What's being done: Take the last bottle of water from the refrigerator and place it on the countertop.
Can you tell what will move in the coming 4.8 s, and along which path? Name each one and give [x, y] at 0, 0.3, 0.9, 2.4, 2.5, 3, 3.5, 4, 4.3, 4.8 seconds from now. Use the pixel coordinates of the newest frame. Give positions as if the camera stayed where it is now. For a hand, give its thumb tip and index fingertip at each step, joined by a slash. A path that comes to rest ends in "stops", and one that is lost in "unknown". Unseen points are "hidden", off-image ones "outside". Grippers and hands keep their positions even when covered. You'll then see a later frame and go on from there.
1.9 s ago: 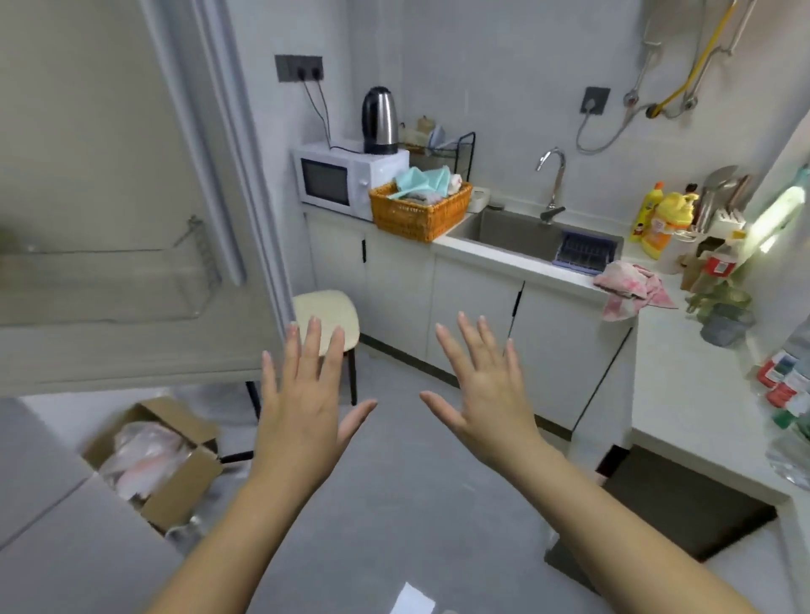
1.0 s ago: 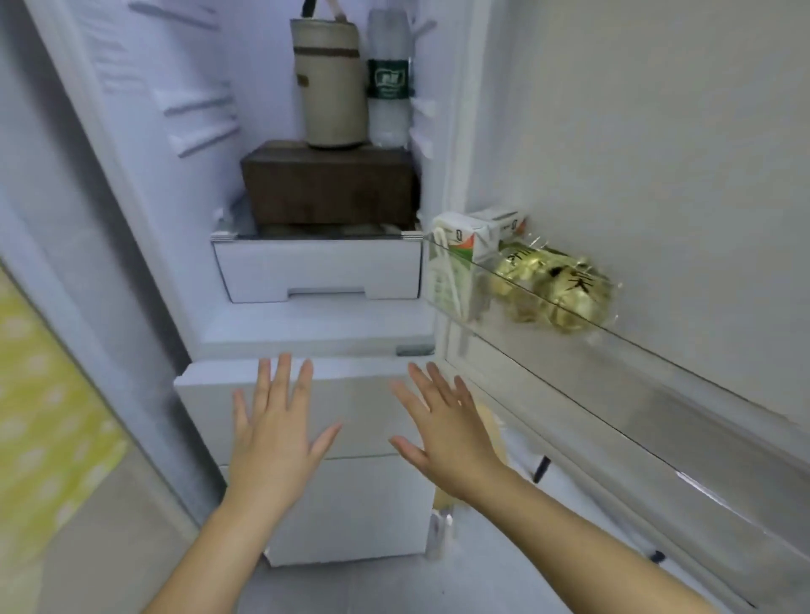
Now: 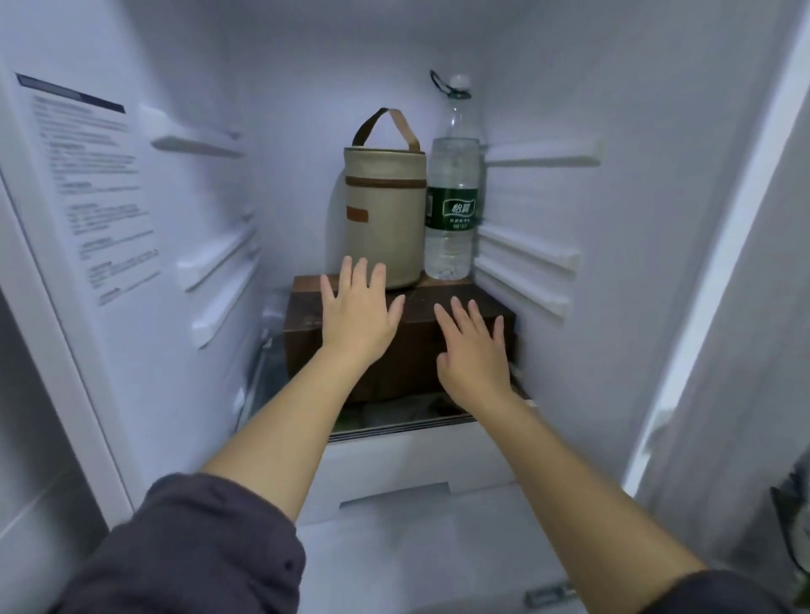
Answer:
large clear water bottle with green label and handle: [453, 192] [453, 192] [452, 189] [449, 206] [449, 205] [462, 199] [469, 194] [559, 210] [803, 281] hidden
left hand: [399, 292]/[377, 262] [383, 285]/[360, 274] [383, 284]/[361, 274] [385, 286]/[364, 277] [385, 285]/[364, 275] [407, 258]/[381, 231] [475, 288]/[435, 234] [519, 322]/[477, 268] [617, 433]/[566, 339] unknown
right hand: [445, 348]/[441, 298] [447, 330]/[442, 298] [435, 212]/[473, 195] [424, 106]/[494, 106] [412, 69]/[467, 87] [457, 74]/[457, 79] [477, 62]/[474, 65] [659, 60]/[631, 61] unknown

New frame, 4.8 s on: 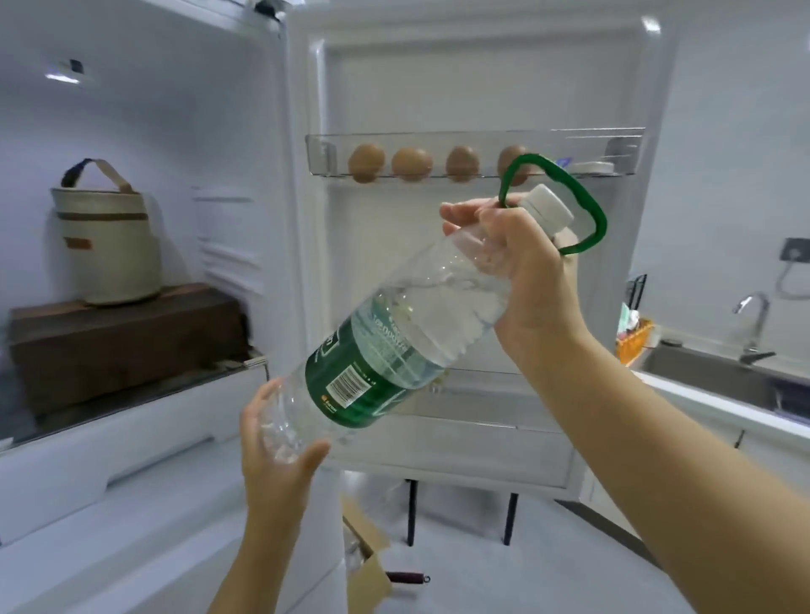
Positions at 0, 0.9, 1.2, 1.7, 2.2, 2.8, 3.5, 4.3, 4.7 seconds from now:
large clear water bottle with green label and handle: [405, 332] [692, 446] outside outside outside outside outside outside outside
left hand: [333, 433]/[293, 376] [533, 444]/[550, 443] [711, 518]/[722, 525] outside outside outside outside outside outside
right hand: [476, 224]/[467, 216] outside outside outside outside outside outside outside outside

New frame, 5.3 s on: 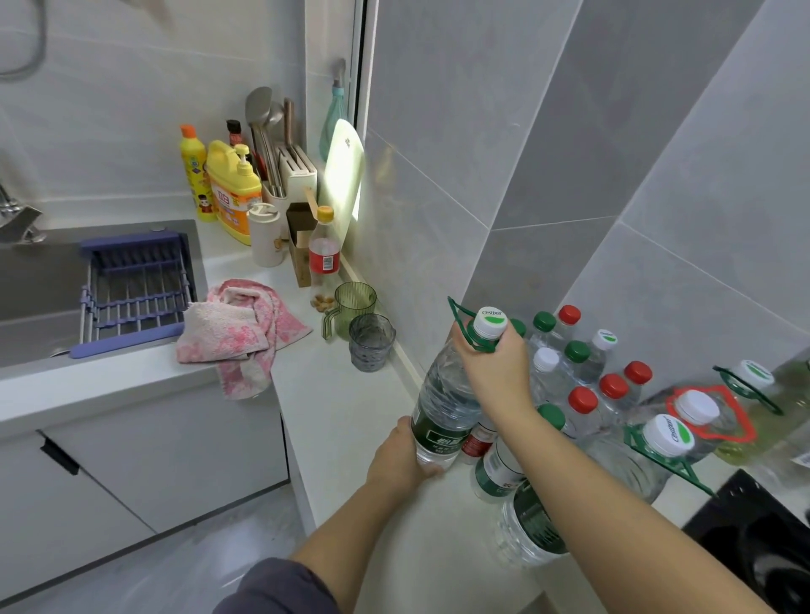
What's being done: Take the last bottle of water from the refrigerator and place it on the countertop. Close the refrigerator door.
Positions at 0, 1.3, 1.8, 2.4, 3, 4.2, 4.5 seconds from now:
left hand: [449, 466]/[418, 426] [461, 480]/[409, 410] [460, 475]/[416, 418] [501, 452]/[473, 438] [490, 440]/[478, 425] unknown
right hand: [453, 328]/[467, 330] [519, 538]/[576, 547] [506, 521]/[549, 532] [657, 511]/[677, 501] [645, 469]/[662, 475] unknown

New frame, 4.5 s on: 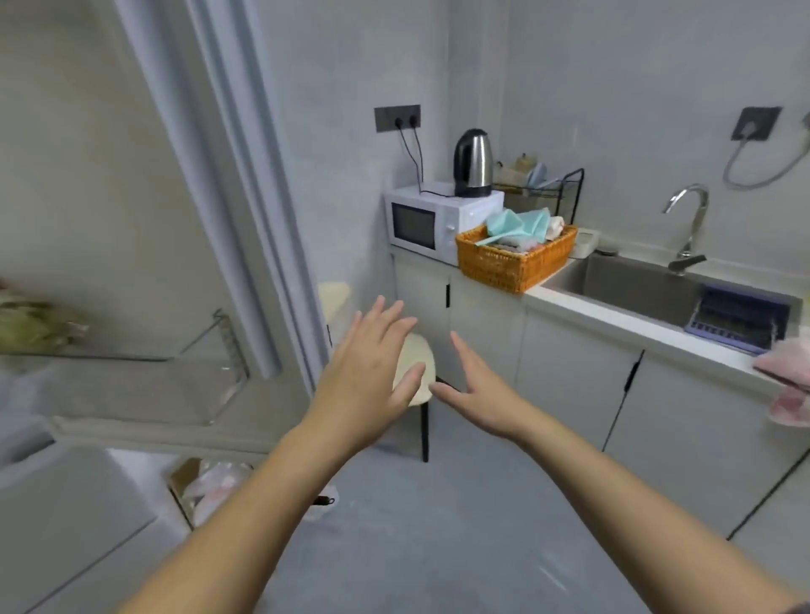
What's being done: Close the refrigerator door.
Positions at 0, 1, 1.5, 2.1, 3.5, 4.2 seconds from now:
white refrigerator door: [133, 215] outside outside hidden outside outside
left hand: [422, 361]/[412, 321] [130, 468]/[162, 436] outside unknown
right hand: [428, 383]/[450, 329] [264, 480]/[236, 421] [25, 560]/outside outside outside outside

